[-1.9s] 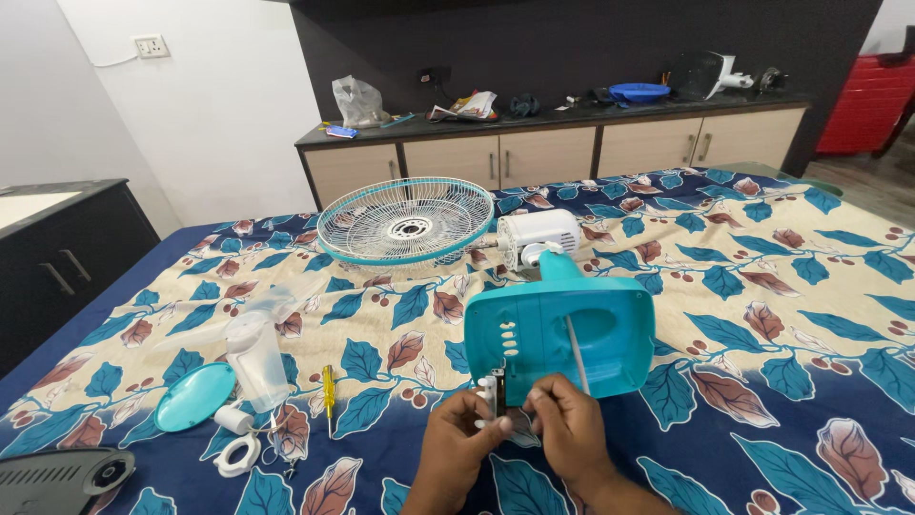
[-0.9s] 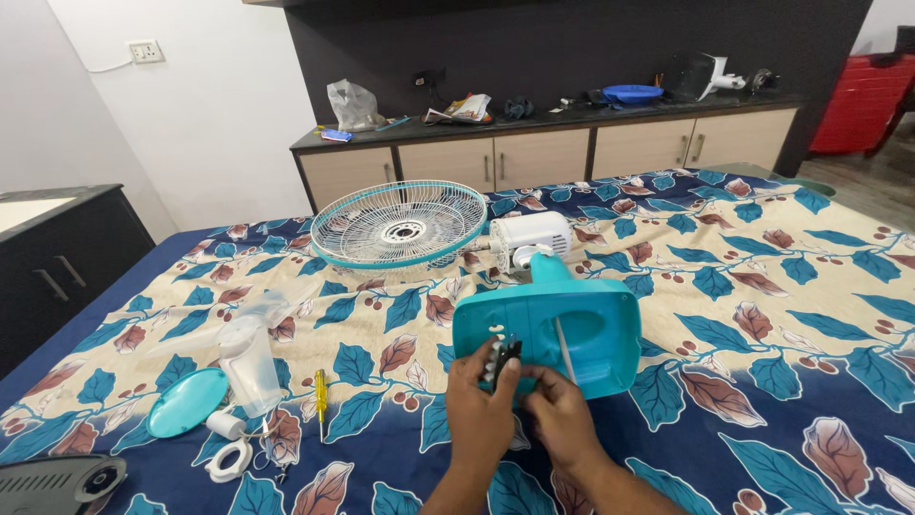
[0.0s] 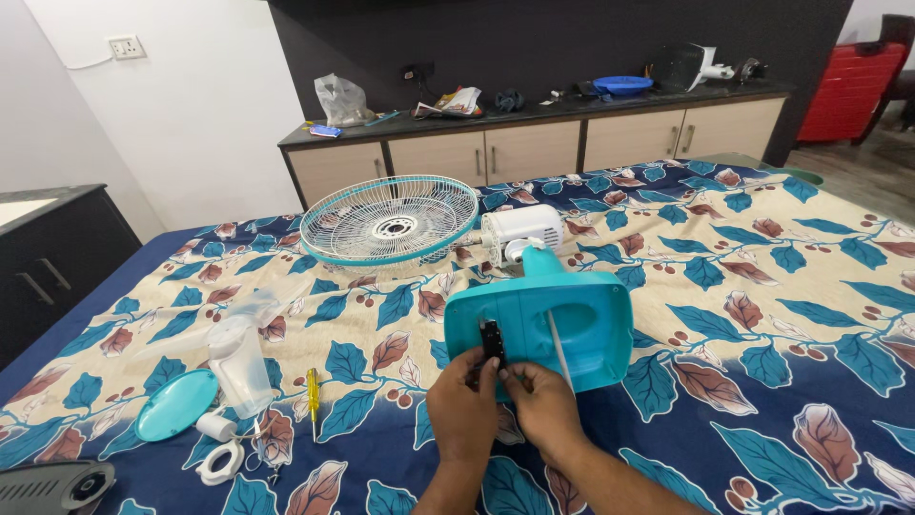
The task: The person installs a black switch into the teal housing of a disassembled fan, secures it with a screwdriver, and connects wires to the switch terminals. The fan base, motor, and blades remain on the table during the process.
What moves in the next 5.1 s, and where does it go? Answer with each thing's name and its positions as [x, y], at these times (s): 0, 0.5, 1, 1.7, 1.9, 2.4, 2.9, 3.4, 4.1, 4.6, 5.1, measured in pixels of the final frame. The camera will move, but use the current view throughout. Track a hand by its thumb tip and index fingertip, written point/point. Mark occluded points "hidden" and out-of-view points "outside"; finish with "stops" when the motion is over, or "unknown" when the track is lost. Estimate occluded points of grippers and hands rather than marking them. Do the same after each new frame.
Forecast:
left hand: [492, 362]/[479, 354] [488, 371]/[456, 355] [488, 364]/[463, 360] [496, 367]/[464, 365] [496, 369]/[465, 362] [492, 369]/[463, 361] [495, 371]/[465, 364] [492, 370]/[463, 359] stops
right hand: [504, 374]/[499, 382] [499, 372]/[501, 391] [501, 377]/[498, 384] [498, 379]/[498, 383] [496, 373]/[498, 383] [511, 388]/[508, 369] [513, 373]/[512, 378] [515, 378]/[513, 361] [500, 381]/[499, 380] stops

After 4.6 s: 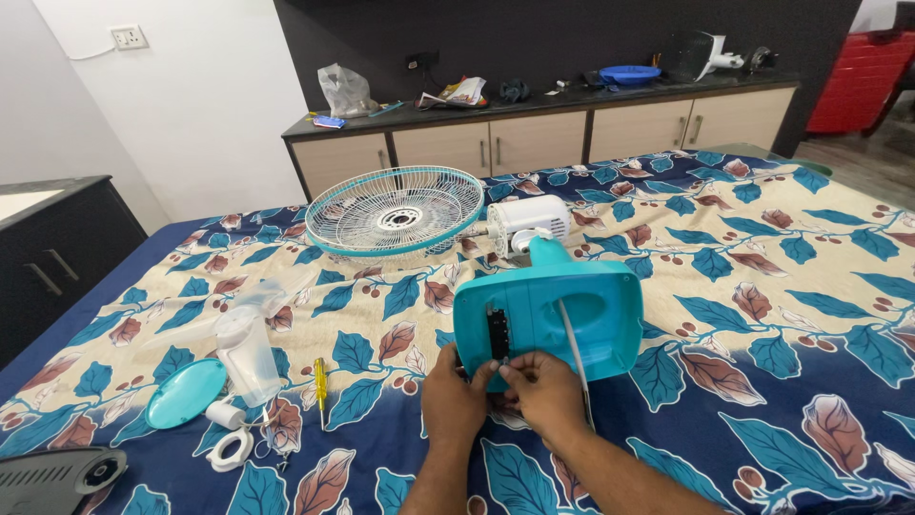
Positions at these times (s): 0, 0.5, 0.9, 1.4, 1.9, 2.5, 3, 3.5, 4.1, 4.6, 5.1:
yellow screwdriver: [320, 389] [320, 389] [320, 389] [320, 389] [317, 363] [426, 379] [526, 429] [528, 429] [528, 429] [533, 425] [522, 400]
left hand: [496, 362]/[470, 349] [497, 366]/[466, 350] [496, 367]/[468, 348] [492, 368]/[467, 349] [350, 385]/[342, 372] [419, 395]/[410, 371] [505, 415]/[515, 405] [493, 371]/[485, 358] stops
right hand: [502, 368]/[506, 370] [501, 368]/[502, 370] [502, 366]/[499, 367] [498, 366]/[496, 367] [499, 366]/[499, 367] [500, 365]/[498, 367] [501, 363]/[497, 368] [505, 365]/[500, 369] [504, 366]/[499, 369] [549, 442]/[552, 443] [525, 407]/[519, 390]

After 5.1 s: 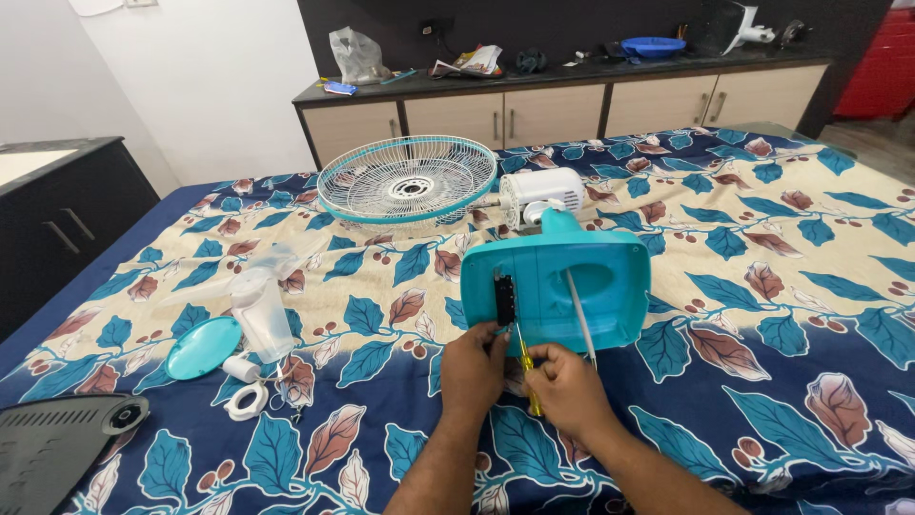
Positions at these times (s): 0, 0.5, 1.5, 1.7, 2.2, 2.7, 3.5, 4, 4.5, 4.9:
yellow screwdriver: [528, 368] [521, 370] [522, 380] [519, 383] [518, 384] [511, 381] [538, 380] [537, 388] [522, 384] [519, 386]
left hand: [507, 335]/[497, 328] [505, 335]/[497, 328] [507, 333]/[498, 328] [505, 331]/[497, 327] [505, 343]/[491, 316] [504, 343]/[480, 315] [510, 348]/[493, 320] [512, 352]/[494, 315] [527, 436]/[458, 301] [534, 432]/[453, 301]
right hand: [531, 374]/[526, 359] [530, 379]/[531, 369] [520, 376]/[516, 382] [523, 374]/[517, 379] [528, 370]/[513, 370] [505, 385]/[506, 383] [544, 372]/[523, 366] [536, 363]/[522, 379] [531, 359]/[510, 365] [512, 366]/[505, 379]

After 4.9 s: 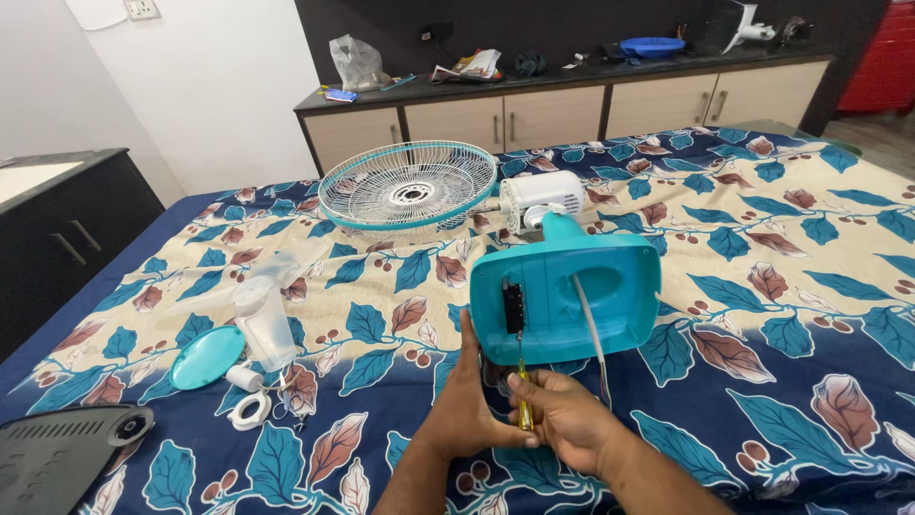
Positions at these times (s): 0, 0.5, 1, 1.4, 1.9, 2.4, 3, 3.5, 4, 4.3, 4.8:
left hand: [538, 441]/[455, 309] [534, 435]/[456, 309] [530, 443]/[461, 309] [533, 448]/[464, 310] [534, 446]/[468, 312] stops

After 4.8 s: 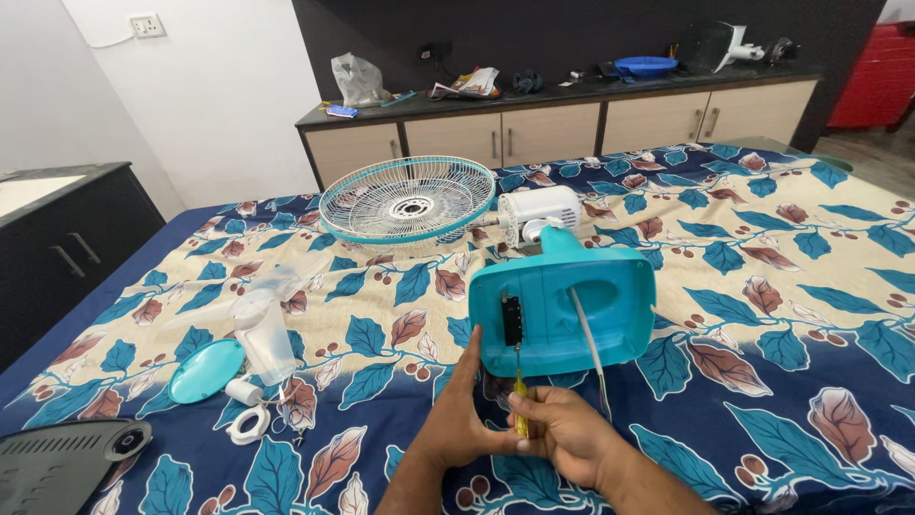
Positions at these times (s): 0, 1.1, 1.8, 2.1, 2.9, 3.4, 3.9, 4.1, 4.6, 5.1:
yellow screwdriver: [519, 399] [523, 399] [517, 411] [501, 414] [388, 316] [386, 348] [372, 341] [360, 346] [340, 346] [342, 345]
left hand: [525, 446]/[472, 326] [528, 443]/[473, 325] [499, 390]/[490, 347] [470, 361]/[485, 379] [374, 347]/[386, 339] [382, 353]/[382, 343] [377, 365]/[377, 352] [361, 370]/[353, 356] [376, 376]/[342, 364] [484, 369]/[467, 345]
right hand: [518, 394]/[512, 403] [523, 392]/[515, 400] [511, 413]/[509, 412] [506, 416]/[499, 422] [671, 310]/[692, 299] [611, 335]/[644, 324] [615, 337]/[637, 319] stops

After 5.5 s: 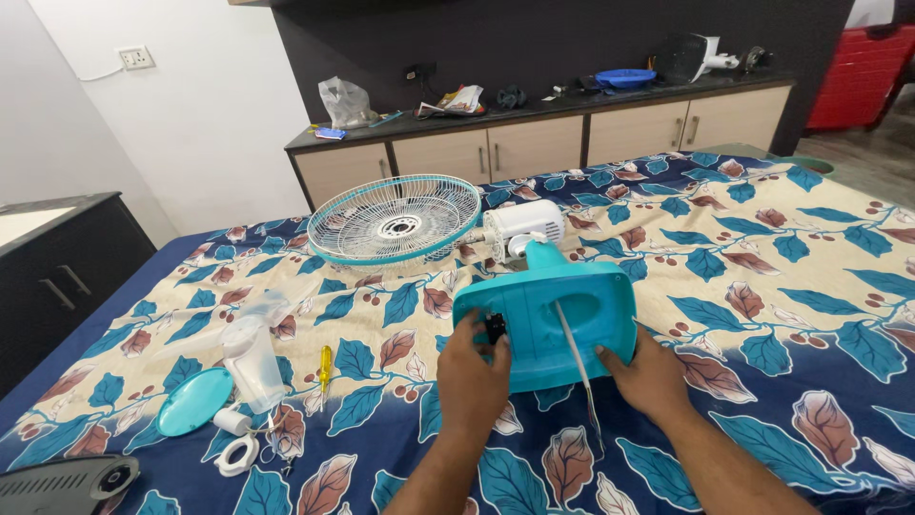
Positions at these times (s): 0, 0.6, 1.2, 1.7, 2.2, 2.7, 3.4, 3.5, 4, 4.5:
black push-button switch: [495, 330] [493, 330] [498, 332] [498, 331] [494, 332] [479, 334] stops
teal fan base with white motor: [545, 315] [543, 316] [542, 316] [542, 316] [542, 317] [524, 318] stops
left hand: [505, 341]/[479, 313] [505, 340]/[483, 316] [491, 313]/[485, 306] [492, 316]/[485, 309] [508, 335]/[475, 308] [472, 313]/[461, 310] [475, 313]/[468, 314] [475, 313]/[469, 315] [493, 336]/[463, 317] [477, 345]/[456, 328]
right hand: [597, 348]/[615, 333] [597, 349]/[615, 333] [596, 349]/[615, 332] [597, 350]/[613, 334] [596, 350]/[614, 333] [583, 371]/[594, 341] [587, 372]/[592, 346] stops

